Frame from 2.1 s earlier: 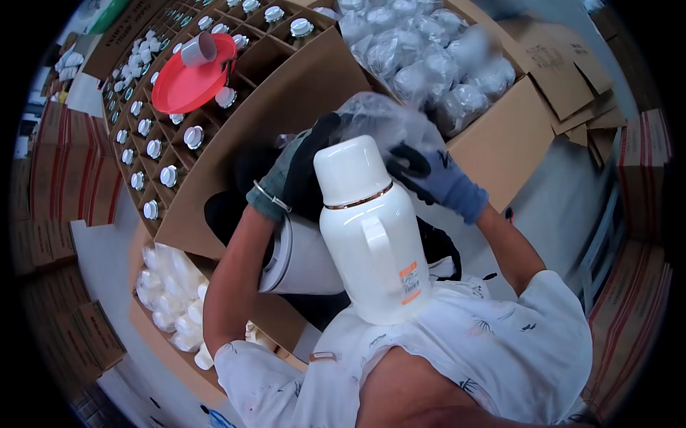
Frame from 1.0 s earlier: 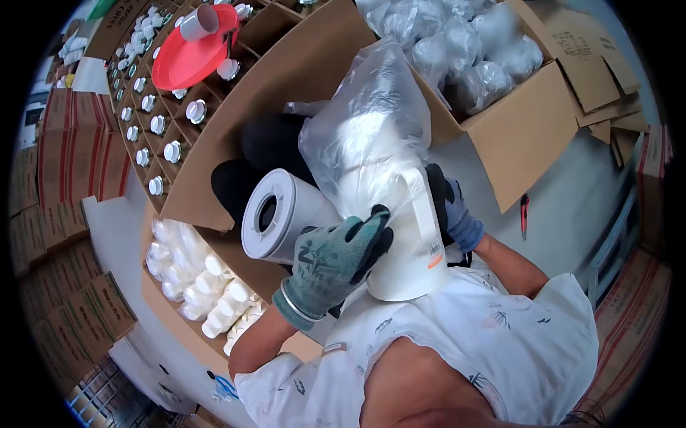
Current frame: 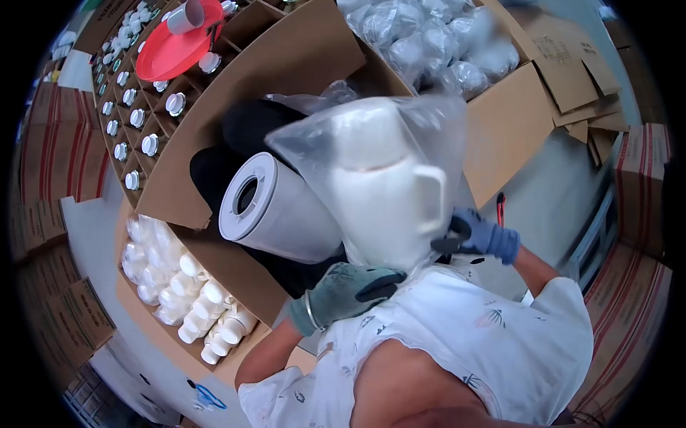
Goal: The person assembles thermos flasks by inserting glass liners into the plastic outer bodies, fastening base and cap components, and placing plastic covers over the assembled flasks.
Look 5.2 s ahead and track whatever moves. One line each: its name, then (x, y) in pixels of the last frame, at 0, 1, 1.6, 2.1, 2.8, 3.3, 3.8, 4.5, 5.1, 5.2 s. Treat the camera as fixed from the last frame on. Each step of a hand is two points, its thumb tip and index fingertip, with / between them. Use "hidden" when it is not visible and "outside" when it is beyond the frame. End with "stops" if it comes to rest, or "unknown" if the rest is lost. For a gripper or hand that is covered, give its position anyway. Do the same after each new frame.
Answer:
cream thermos flask with cap: (384, 184) (435, 66) (428, 94) (405, 93) stops
clear plastic bag: (370, 171) (431, 62) (425, 94) (403, 97) stops
grey thermos body: (292, 216) (292, 216) (275, 218) (252, 234) (252, 234) (252, 234) (252, 234) (226, 224) (147, 164) (148, 159)
grey round thermos base: (248, 196) (248, 196) (248, 193) (236, 197) (207, 188) (150, 172) (151, 166) (152, 116) (147, 110) (147, 110)
left hand: (389, 296)/(402, 274) (339, 297)/(356, 258) (249, 236)/(221, 199) (188, 248)/(191, 223) (236, 225)/(194, 178) (123, 197)/(147, 150) (153, 186)/(142, 165) (216, 235)/(180, 175) (163, 208)/(139, 188) (138, 209)/(137, 181)
right hand: (443, 241)/(435, 213) (445, 70)/(446, 80) (436, 118)/(439, 110) (285, 169)/(256, 154) (219, 184)/(181, 153) (157, 170)/(108, 171) (150, 161)/(132, 135) (132, 127)/(145, 103) (229, 34)/(217, 8) (219, 39)/(207, 15)

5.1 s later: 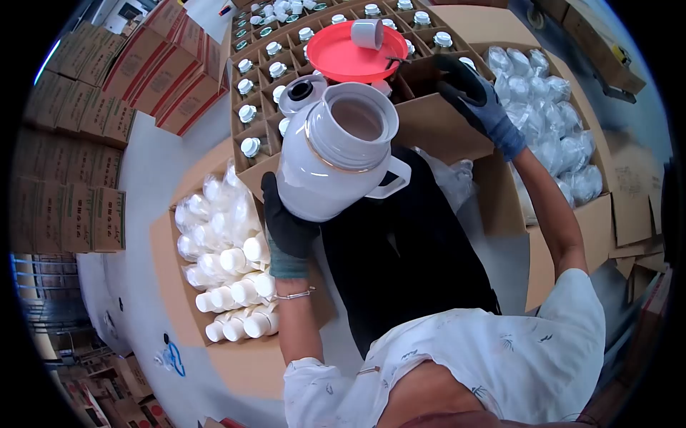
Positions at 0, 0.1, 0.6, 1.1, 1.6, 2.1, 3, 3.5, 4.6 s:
grey thermos body: (334, 155) (342, 152) (413, 237) (414, 269) (414, 269) (360, 290) (358, 254) (354, 237) (405, 282)
grey round thermos base: (301, 94) (301, 94) (301, 94) (301, 94) (301, 94) (301, 94) (301, 94) (301, 94) (356, 118)
silver glass liner: (467, 65) (467, 65) (461, 68) (439, 75) (354, 223) (389, 271) (368, 194) hidden (401, 249)
left hand: (315, 199)/(293, 166) (288, 185)/(295, 158) (387, 268)/(397, 244) (411, 115)/(370, 67) (343, 230)/(311, 172) (338, 298)/(325, 276) (363, 275)/(342, 256) (331, 230)/(328, 189) (380, 163)/(367, 112)
right hand: (441, 90)/(439, 60) (435, 91)/(433, 62) (459, 76)/(452, 55) (514, 63)/(504, 40) (455, 232)/(448, 192) (410, 326)/(366, 249) (360, 257)/(353, 159) (436, 274)/(431, 228) (350, 100)/(326, 115)

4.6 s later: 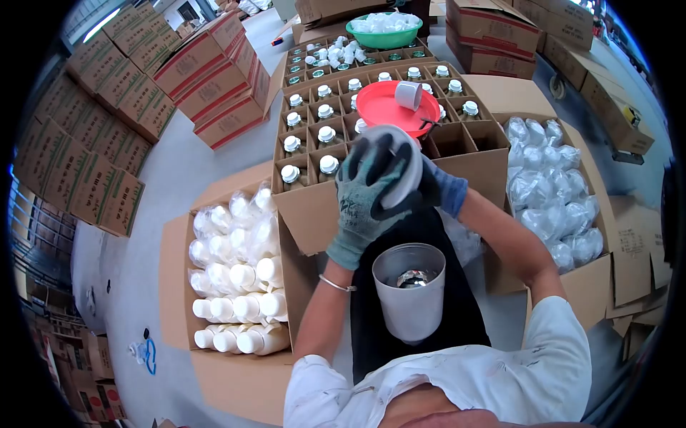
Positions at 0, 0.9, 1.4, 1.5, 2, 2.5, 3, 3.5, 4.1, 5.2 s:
grey thermos body: (411, 296) (411, 296) (411, 296) (411, 296) (411, 296) (411, 296) (438, 317) (478, 281) (479, 251) (347, 238)
grey round thermos base: (392, 165) (378, 179) (402, 202) (404, 232) (415, 273) (408, 285) (470, 312) (505, 272) hidden (359, 206)
left hand: (410, 200)/(408, 157) (357, 178)/(388, 160) (400, 226)/(395, 192) (397, 250)/(399, 219) (415, 296)/(423, 264) (408, 311)/(412, 269) (413, 300)/(410, 285) (437, 306)/(461, 286) (436, 257)/(445, 233) (321, 246)/(324, 236)
right hand: (394, 148)/(373, 155) (394, 193)/(387, 154) (429, 206)/(412, 193) (451, 201)/(435, 198) (417, 252)/(404, 237) (404, 277)/(387, 260) (484, 328)/(487, 304) (496, 239)/(483, 233) (503, 199)/(474, 199) (407, 111)/(402, 112)

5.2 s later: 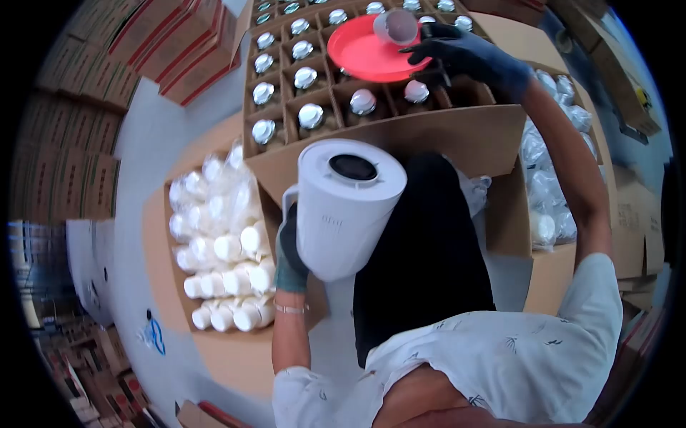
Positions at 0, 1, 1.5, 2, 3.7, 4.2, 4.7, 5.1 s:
grey thermos body: (341, 217) (360, 232) (376, 219) (337, 229) (308, 219) (382, 303) (426, 304) (427, 298)
grey round thermos base: (353, 169) (390, 194) (429, 193) hidden hidden hidden hidden hidden
grey cup cap: (396, 27) (396, 27) (396, 27) (372, 22) (395, 227) (430, 231) (424, 254) (423, 252)
two-pronged metal key: (437, 61) (438, 213) (436, 157) (384, 70) stops
clear plastic bag: hidden hidden hidden hidden hidden hidden (572, 221) (544, 194)
left hand: (309, 223)/(312, 210) (311, 218)/(323, 211) (315, 240)/(313, 218) (326, 266)/(319, 244) (342, 262)/(322, 245) (351, 273)/(343, 250) (365, 304)/(371, 275) (415, 240)/(421, 241)
right hand: (421, 52)/(412, 52) (462, 211)/(441, 204) (429, 163)/(418, 170) (372, 36)/(380, 28) (386, 245)/(384, 192) (437, 222)/(418, 194) (429, 265)/(439, 226) (543, 181)/(549, 179)

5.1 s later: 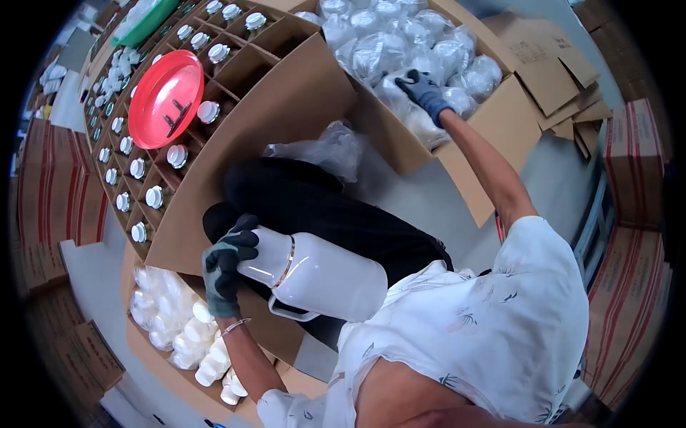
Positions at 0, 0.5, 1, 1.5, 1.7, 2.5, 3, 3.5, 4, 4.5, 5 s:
grey thermos body: (327, 278) (328, 276) (328, 276) (328, 276) (328, 276) (327, 278) (246, 403) (262, 357) stops
grey cup cap: (265, 255) (266, 248) (266, 248) (266, 248) (266, 248) (263, 260) outside (266, 373) (265, 364) stops
clear plastic bag: (399, 94) (357, 64) (141, 153) (204, 220) (225, 219) (312, 286) (248, 418) (260, 363) stops
cream thermos body: (252, 368) (252, 368) (252, 368) (252, 368) (252, 368) (252, 368) (252, 368) (252, 368) (252, 375) (206, 354) (293, 297)
cream round thermos base: hidden hidden hidden hidden hidden hidden hidden hidden hidden (143, 322) (260, 267)
left hand: (241, 254)/(258, 246) (236, 211)/(227, 176) (164, 175)/(148, 156) (216, 260)/(195, 256) (261, 289)/(245, 279) (295, 317)/(278, 305) (272, 415)/(269, 408) (266, 376)/(261, 373) (256, 353)/(245, 353) (213, 378)/(204, 360) (231, 271)/(237, 247)
right hand: (389, 83)/(398, 76) (344, 20)/(328, 16) (106, 60)/(106, 64) (250, 158)/(235, 145) (312, 193)/(300, 181) (401, 284)/(385, 283) (312, 343)/(296, 348) (234, 285)/(219, 285) (232, 285)/(218, 285) (198, 344)/(162, 321) (303, 271)/(281, 255)

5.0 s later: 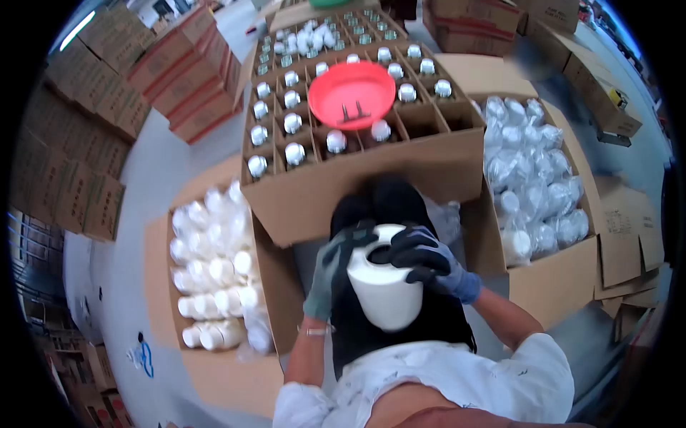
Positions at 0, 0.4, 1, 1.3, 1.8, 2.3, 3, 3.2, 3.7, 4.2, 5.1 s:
cream thermos body: (388, 289) (389, 290) (376, 280) (376, 280) (376, 280) (376, 280) (376, 280) (376, 277) (382, 273) stops
cream round thermos base: (382, 255) (386, 259) (387, 259) (373, 258) (373, 258) (371, 241) (372, 261) (370, 243) (380, 245) (375, 223) (323, 153)
left hand: (351, 244)/(364, 233) (356, 258)/(366, 240) (391, 289)/(379, 259) (328, 256)/(337, 238) (319, 262)/(327, 248) (323, 247)/(337, 228) (339, 276)/(344, 240) (345, 249)/(347, 223) (365, 259)/(357, 227) (313, 248)/(316, 217) (323, 194)/(317, 167)
right hand: (408, 277)/(399, 257) (399, 253)/(387, 243) (372, 225)/(357, 211) (379, 244)/(367, 205) (427, 236)/(417, 220) (400, 270)/(388, 248) (430, 245)/(422, 216) (416, 241)/(409, 213) (405, 250)/(399, 215) (419, 225)/(415, 200) (316, 142)/(310, 135)

